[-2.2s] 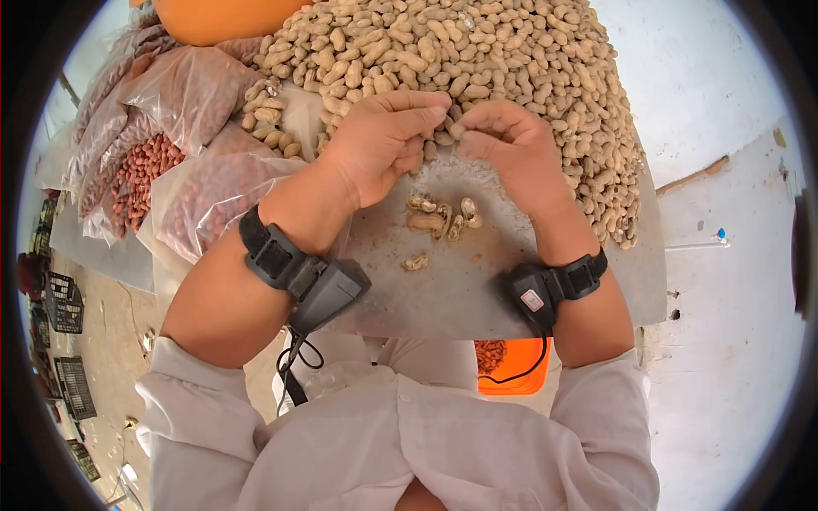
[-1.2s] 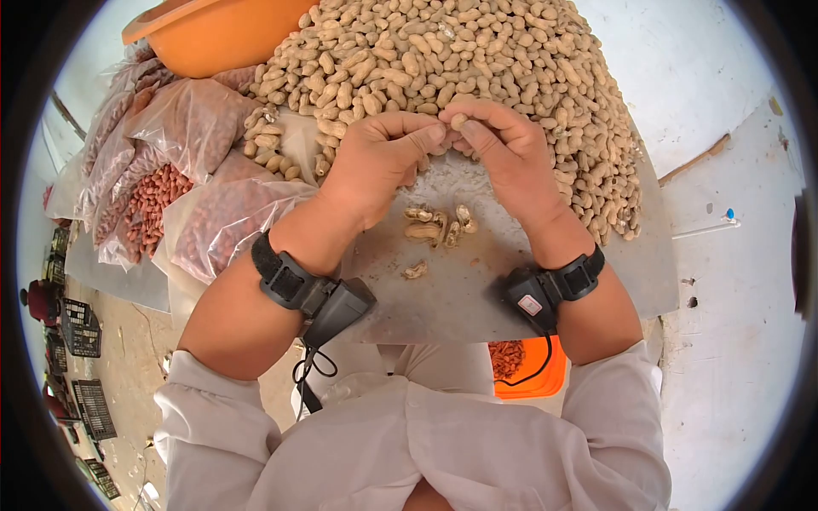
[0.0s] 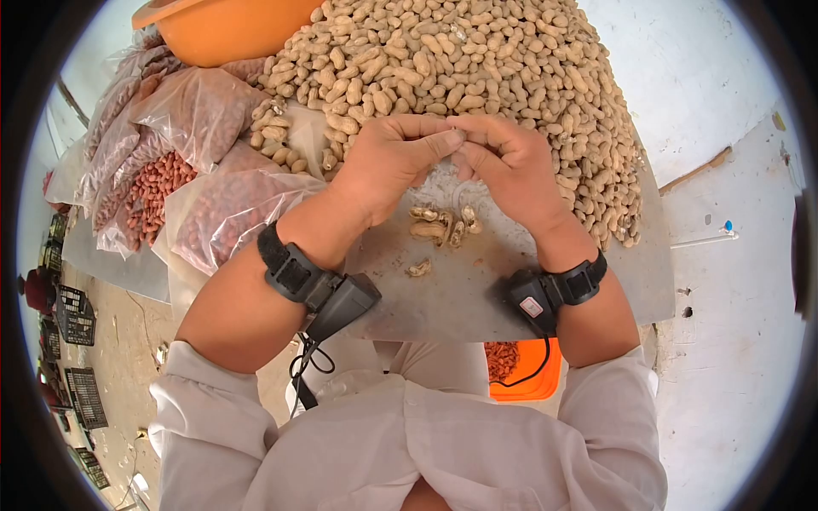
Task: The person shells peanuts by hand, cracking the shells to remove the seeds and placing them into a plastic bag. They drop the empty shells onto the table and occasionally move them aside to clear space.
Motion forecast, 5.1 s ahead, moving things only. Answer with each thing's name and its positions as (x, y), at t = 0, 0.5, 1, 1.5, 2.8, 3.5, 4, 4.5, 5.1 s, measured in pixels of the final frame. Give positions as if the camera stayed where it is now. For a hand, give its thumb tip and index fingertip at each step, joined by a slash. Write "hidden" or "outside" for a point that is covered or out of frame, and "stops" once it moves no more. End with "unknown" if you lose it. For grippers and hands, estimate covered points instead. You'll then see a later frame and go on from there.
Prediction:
tan peanut pod: (460, 138) (463, 127) (449, 143) (429, 230) stops
tan peanut pod: hidden hidden hidden (429, 161) (455, 126) (454, 134) (462, 126) (453, 124) (456, 136)
handful of red peanut kernels: hidden hidden (419, 159) hidden hidden hidden hidden (418, 145) (412, 143)
left hand: (454, 134)/(460, 136) (447, 123)/(456, 137) (434, 129)/(443, 143) (385, 87)/(404, 100) (456, 130)/(460, 127) (451, 135)/(449, 141) (444, 124)/(452, 132) (430, 114)/(445, 128) (415, 109)/(432, 126)
right hand: (461, 150)/(449, 126) (467, 139)/(452, 122) (457, 155)/(444, 133) (450, 178)/(436, 166) (467, 137)/(460, 122) (463, 136)/(455, 134) (474, 127)/(464, 122) (471, 136)/(473, 124) (472, 143)/(470, 128)

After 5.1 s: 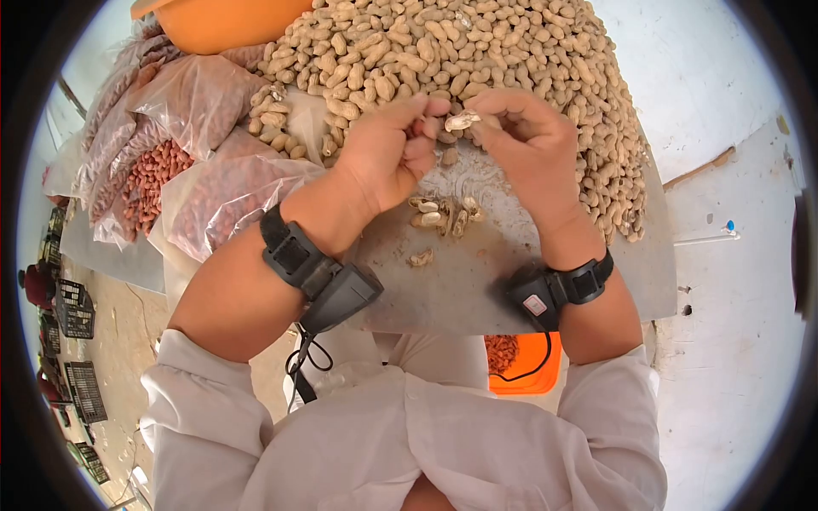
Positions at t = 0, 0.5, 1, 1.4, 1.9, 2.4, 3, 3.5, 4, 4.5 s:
tan peanut pod: (461, 121) (408, 252) stops
tan peanut pod: hidden (448, 155) (459, 120) (461, 115) (466, 129) (473, 123) (461, 106) (457, 119) (455, 150) hidden
handful of red peanut kernels: (415, 129) (417, 126) (420, 123) (422, 120) (430, 131) hidden hidden (428, 142) (397, 122) (354, 94)
left hand: (419, 94)/(436, 111) (395, 75)/(414, 88) (440, 103)/(449, 103) (464, 116)/(467, 118) (469, 130)/(474, 135) (461, 121)/(472, 130) (451, 103)/(475, 93) (438, 102)/(455, 121) (408, 77)/(424, 93) (339, 53)/(372, 55)
right hand: (478, 129)/(476, 113) (459, 162)/(446, 148) (471, 124)/(470, 108) (469, 127)/(469, 105) (461, 145)/(454, 113) (466, 142)/(463, 113) (480, 122)/(484, 111) (471, 129)/(467, 106) (468, 160)/(461, 144) (409, 175)/(396, 165)

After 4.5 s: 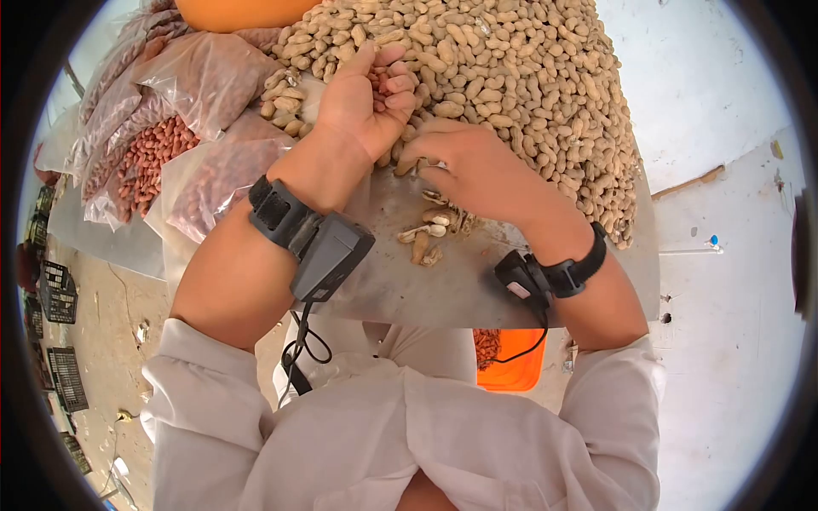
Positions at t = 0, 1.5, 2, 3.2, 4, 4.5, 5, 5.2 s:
tan peanut pod: (406, 165) (481, 119) (479, 117) (468, 116) hidden hidden hidden hidden
tan peanut pod: hidden hidden hidden hidden (426, 166) (481, 109) (486, 121) (489, 123)
handful of red peanut kernels: (378, 88) (442, 116) (443, 116) (447, 135) (396, 94) (419, 106) (445, 120) (446, 121)
left hand: (369, 46)/(401, 52) (482, 120)/(486, 111) (479, 116)/(482, 119) (452, 107)/(466, 119) (394, 50)/(418, 63) (445, 84)/(453, 89) (488, 124)/(492, 114) (487, 127)/(491, 117)
right hand: (428, 173)/(416, 162) (486, 132)/(481, 124) (484, 128)/(473, 126) (486, 133)/(484, 121) (438, 174)/(439, 165) (482, 121)/(478, 104) (494, 131)/(491, 115) (497, 133)/(493, 118)

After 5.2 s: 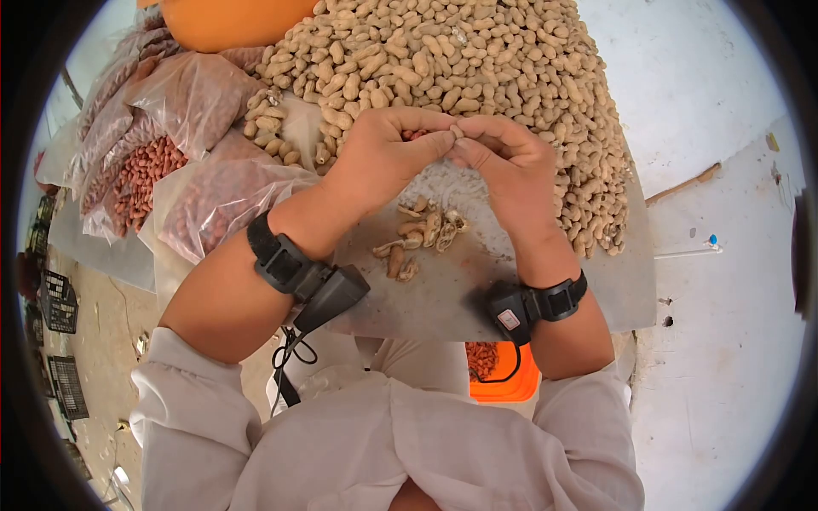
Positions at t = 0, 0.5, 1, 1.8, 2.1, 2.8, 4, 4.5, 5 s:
tan peanut pod: (456, 133) (454, 136) (461, 133) (442, 140) (439, 158) hidden hidden hidden hidden
handful of red peanut kernels: (413, 134) (416, 136) (419, 144) (425, 156) (397, 139) (361, 105) (372, 122) hidden hidden
left hand: (453, 137)/(459, 127) (447, 137)/(455, 138) (447, 135)/(459, 126) (435, 125)/(440, 144) (409, 98)/(421, 112) (359, 65)/(377, 75) (386, 75)/(397, 81) (440, 123)/(451, 126) (442, 129)/(446, 132)
right hand: (465, 143)/(460, 128) (462, 144)/(455, 133) (469, 136)/(465, 126) (459, 148)/(454, 141) (452, 164)/(445, 156) (413, 170)/(395, 163) (425, 171)/(417, 163) (464, 144)/(451, 144) (468, 140)/(460, 130)

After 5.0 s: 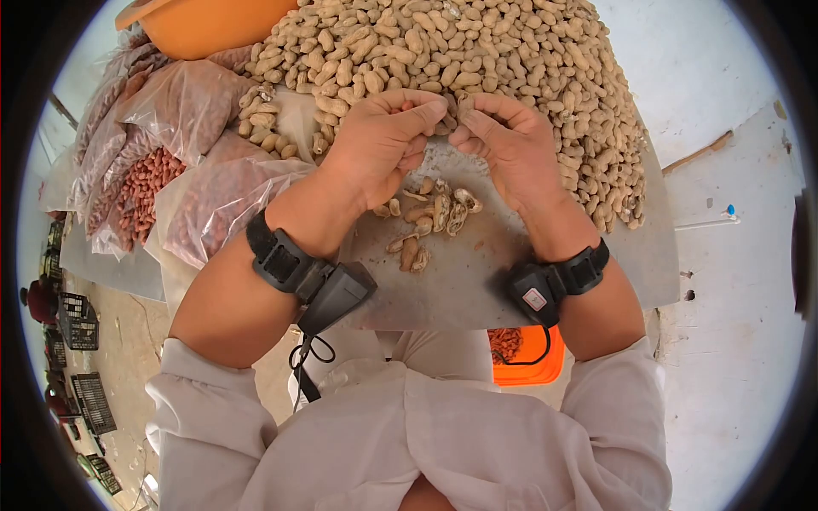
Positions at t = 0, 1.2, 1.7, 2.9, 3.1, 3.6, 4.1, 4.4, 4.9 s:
tan peanut pod: hidden hidden hidden (461, 105) (457, 111) (459, 124) (463, 127) (467, 110) (468, 112)
left hand: (440, 104)/(445, 108) (434, 105)/(443, 120) (430, 110)/(441, 117) (436, 101)/(442, 99) (453, 114)/(455, 110) (451, 127)/(452, 134) (450, 123)/(456, 131) (445, 107)/(456, 111) (453, 117)/(453, 128)
right hand: (470, 113)/(461, 104) (474, 124)/(471, 110) (479, 124)/(477, 107) (466, 116)/(462, 104) (466, 124)/(461, 109) (466, 137)/(462, 126) (471, 132)/(459, 112) (468, 125)/(469, 94) (476, 127)/(472, 98)

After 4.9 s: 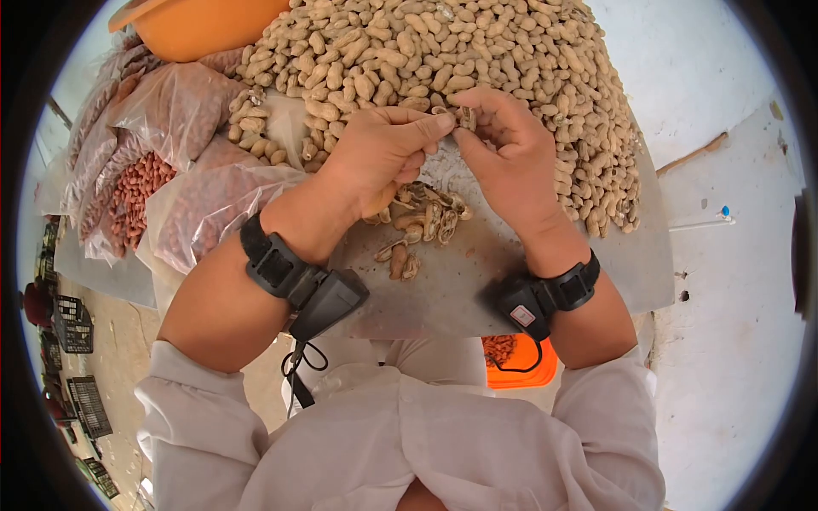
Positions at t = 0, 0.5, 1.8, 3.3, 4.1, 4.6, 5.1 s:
tan peanut pod: hidden hidden (462, 108) (459, 122) (462, 127) (438, 175) (438, 175)
tan peanut pod: hidden hidden hidden hidden hidden (408, 112) (435, 100)
handful of red peanut kernels: hidden hidden (393, 115) hidden (403, 145) (360, 110) hidden
left hand: (444, 122)/(444, 134) (434, 118)/(440, 124) (436, 113)/(445, 101) (437, 107)/(450, 118) (419, 109)/(430, 120) (357, 69)/(373, 78) (411, 94)/(417, 91)
right hand: (467, 132)/(464, 103) (474, 132)/(469, 97) (473, 114)/(469, 94) (459, 133)/(461, 114) (460, 139)/(454, 116) (431, 117)/(424, 101) (441, 112)/(436, 94)

